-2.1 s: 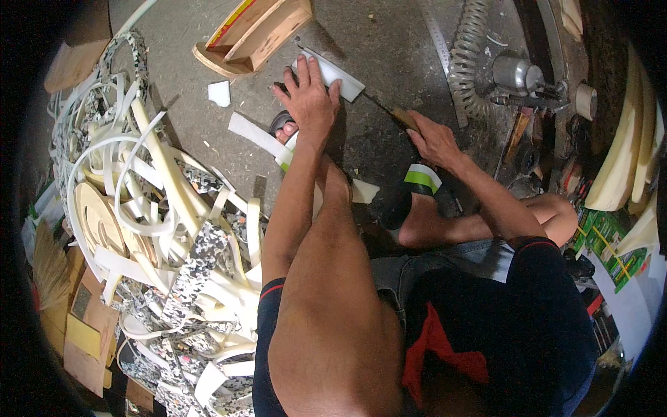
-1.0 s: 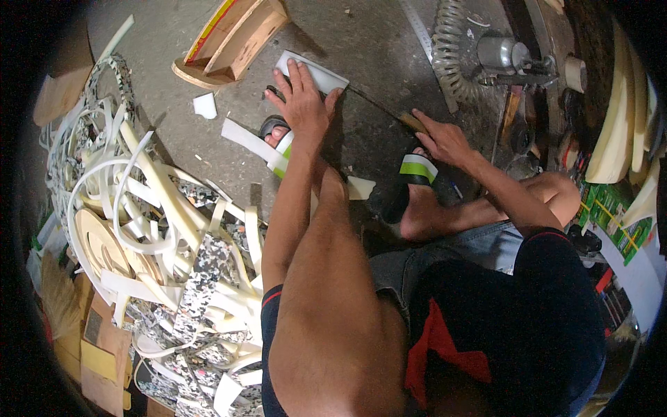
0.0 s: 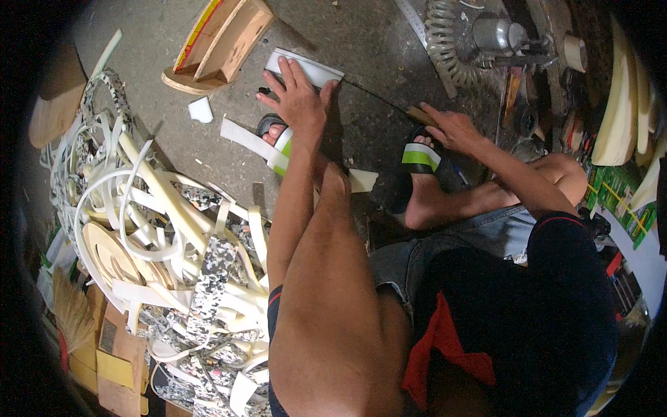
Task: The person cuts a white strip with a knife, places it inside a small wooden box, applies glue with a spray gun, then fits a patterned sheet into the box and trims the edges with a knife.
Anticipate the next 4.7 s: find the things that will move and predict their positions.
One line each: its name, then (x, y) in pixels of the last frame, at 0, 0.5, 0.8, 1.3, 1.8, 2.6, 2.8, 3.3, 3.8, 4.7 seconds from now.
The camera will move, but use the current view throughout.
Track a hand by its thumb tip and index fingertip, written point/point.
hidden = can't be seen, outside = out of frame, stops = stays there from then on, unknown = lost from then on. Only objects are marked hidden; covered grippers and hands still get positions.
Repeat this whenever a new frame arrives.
long knife with wooden handle: (384, 100) (417, 89) (443, 103) stops
short narrow white foam piece: (307, 70) (312, 73) (314, 83) (247, 80) (228, 18) (214, 33) stops
thin white foam offcut: hidden (315, 59) (305, 70) (347, 64) (331, 36) stops
left hand: (333, 82)/(290, 61) (294, 76)/(267, 65) (290, 89)/(291, 84) (220, 117)/(213, 113) (190, 98)/(185, 98) (211, 107)/(199, 103) (216, 100)/(196, 88) (221, 88)/(201, 73) (223, 89)/(200, 74) (228, 87)/(204, 62)
right hand: (431, 129)/(425, 104) (452, 108)/(453, 96) (331, 68)/(328, 51) (348, 83)/(350, 68) (233, 18)/(238, 27) (217, 35)/(225, 43) (214, 37)/(224, 44) (221, 28)/(236, 38) (234, 17)/(243, 29) (243, 16)/(244, 26)

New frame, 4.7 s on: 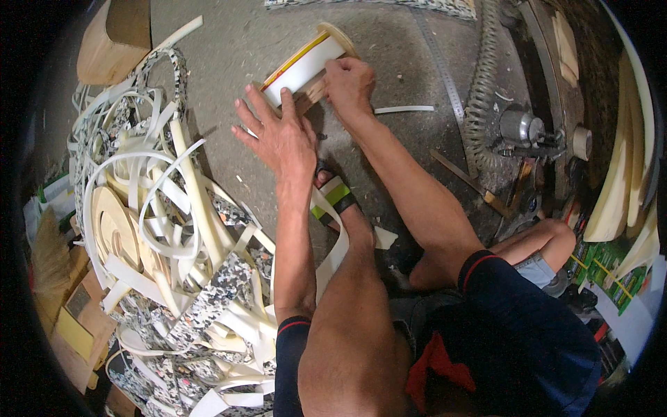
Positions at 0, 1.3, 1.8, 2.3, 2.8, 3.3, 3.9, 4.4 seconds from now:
small wooden box: (304, 71) (306, 70) (310, 78) (331, 98) (334, 100) (326, 78) (301, 69) (281, 56)
short narrow white foam piece: (303, 71) (306, 67) (313, 79) (344, 112) (346, 116) hidden hidden hidden
metal glue spray gun: (526, 132) (526, 132) (526, 132) (526, 132) (526, 132) (526, 132) (527, 133) (488, 113)
left hand: (297, 121)/(285, 91) (296, 131)/(280, 98) (273, 111)/(269, 100) (314, 155)/(300, 137) (284, 131)/(306, 133) (306, 109)/(292, 104) (284, 114)/(278, 98) (269, 104)/(254, 90)
right hand: (328, 62)/(326, 71) (326, 121)/(301, 78) (364, 91)/(366, 57) (391, 88)/(388, 80) (413, 100)/(414, 106) (491, 165)/(496, 167) (525, 142)/(530, 145) (509, 120)/(508, 115)

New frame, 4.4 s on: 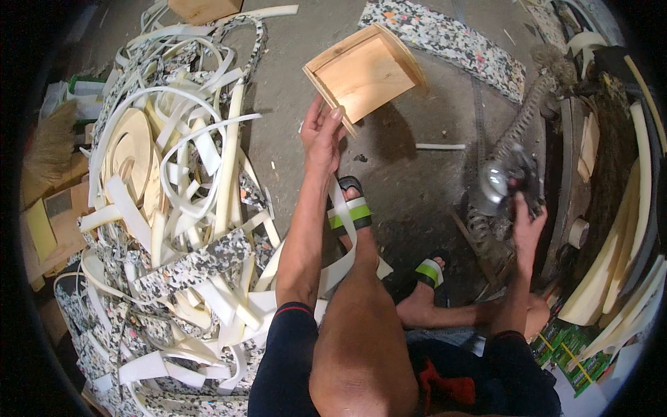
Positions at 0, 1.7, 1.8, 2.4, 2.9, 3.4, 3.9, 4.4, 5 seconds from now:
small wooden box: (365, 75) (358, 84) (358, 84) (380, 100) stops
metal glue spray gun: (511, 181) (419, 114) (419, 114) (489, 184) (537, 204) (537, 208) stops
long wide white foam strip: (125, 204) (125, 204) (125, 204) (125, 204) (125, 204) (125, 204) (129, 215) (257, 122) (372, 169)
speckled black-and-white foam strip: (192, 265) (192, 265) (192, 265) (192, 265) (192, 265) (192, 265) (192, 265) (170, 207) (275, 200)
left hand: (337, 110)/(325, 93) (339, 119)/(319, 102) (340, 120)/(319, 103) (364, 121)/(347, 109) (355, 163)/(351, 160) (246, 195)/(249, 193) (138, 229)/(134, 234) (218, 183)/(216, 174) (284, 198)/(268, 178)
right hand: (523, 194)/(523, 190) (415, 103)/(422, 118) (415, 104)/(422, 118) (525, 189)/(512, 181) (558, 208)/(554, 206) (551, 209)/(556, 215) (509, 229)/(512, 228) (423, 196)/(422, 188) (421, 160)/(416, 163)

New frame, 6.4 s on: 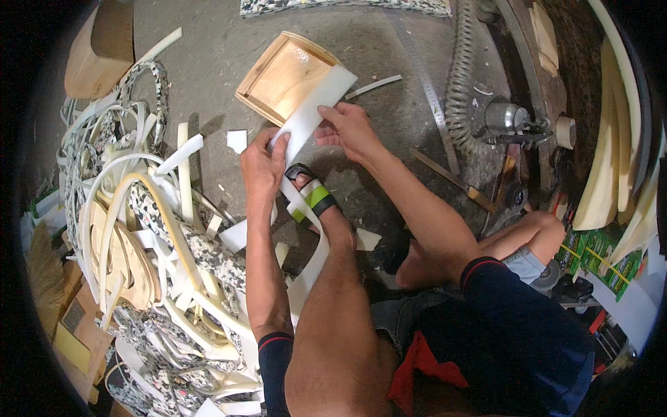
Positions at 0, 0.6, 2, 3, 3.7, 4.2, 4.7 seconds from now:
long knife with wooden handle: (453, 179) (453, 179) (413, 154) (389, 162) (445, 168) (397, 138) (395, 111)
long wide white foam strip: (283, 146) (286, 141) (302, 202) (302, 207) (271, 237) (292, 227) (267, 237)
rectangular white foam piece: hidden hidden hidden (377, 110) (351, 128) (368, 143) (361, 133)
left hand: (285, 135)/(279, 134) (282, 127)/(277, 133) (351, 133)/(343, 133) (350, 135)/(344, 134) (323, 146)/(319, 146) (370, 174)/(364, 172) (331, 176)/(322, 162)
right hand: (320, 108)/(316, 113) (320, 105)/(315, 111) (434, 193)/(442, 182) (417, 187)/(425, 177) (450, 201)/(455, 189) (379, 156)/(384, 160) (399, 137)/(407, 125)

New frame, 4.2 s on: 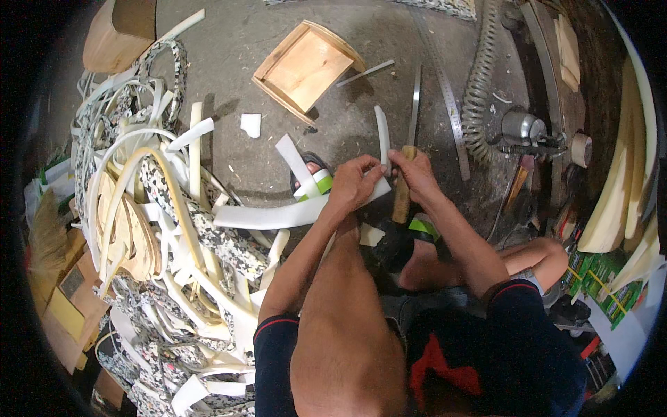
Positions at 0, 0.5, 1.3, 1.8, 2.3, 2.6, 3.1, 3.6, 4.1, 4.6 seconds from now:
long knife with wooden handle: (412, 136) (412, 109) (394, 141) (396, 144) (392, 140) (397, 146) (402, 149) (404, 149) (415, 157) (446, 141)
long wide white foam strip: (297, 214) (276, 220) (285, 204) stops
thin white foam offcut: hidden hidden (387, 123) (387, 123) (387, 123) (387, 123) (387, 123) (387, 123) (387, 123) (425, 110)
left hand: (381, 169)/(376, 166) (342, 167)/(334, 152) (374, 142)/(362, 119) unknown
right hand: (392, 152)/(397, 156) (414, 135)/(424, 124) (422, 183)/(419, 161) (422, 181)/(417, 162) (416, 179)/(413, 160) (418, 184)/(414, 164) (421, 185)/(418, 166) (426, 186)/(424, 166) (441, 194)/(437, 176) (466, 182)/(470, 162)

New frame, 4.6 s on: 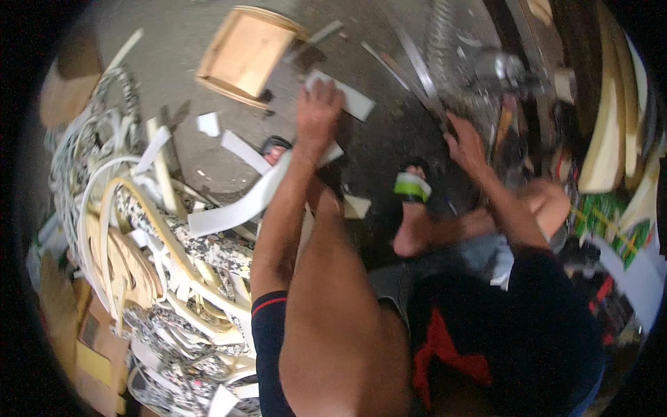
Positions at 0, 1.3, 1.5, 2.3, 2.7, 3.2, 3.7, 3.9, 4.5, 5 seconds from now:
long knife with wooden handle: (417, 94) hidden hidden (349, 85) stops
small wooden box: (249, 56) (257, 52) (285, 57) stops
rectangular white foam piece: (344, 96) (284, 51) (281, 63) (272, 63) stops
thin white foam offcut: (384, 65) (324, 56) (300, 54) stops
left hand: (333, 108)/(339, 91) (213, 75)/(218, 72) (258, 101)/(255, 96) (254, 101)/(264, 105) (257, 99)/(265, 104) (262, 95)/(267, 103) (237, 102)/(239, 104) (240, 102)/(241, 104) (245, 99)/(245, 104) (259, 84)/(250, 71)
right hand: (447, 134)/(447, 112) (296, 39)/(300, 44) (293, 47)/(295, 53) (276, 49)/(283, 54) (278, 47)/(285, 53) (276, 56)/(283, 60) (277, 66)/(285, 67) (279, 67)/(285, 68) (281, 69)/(287, 67) (278, 71)/(290, 62)

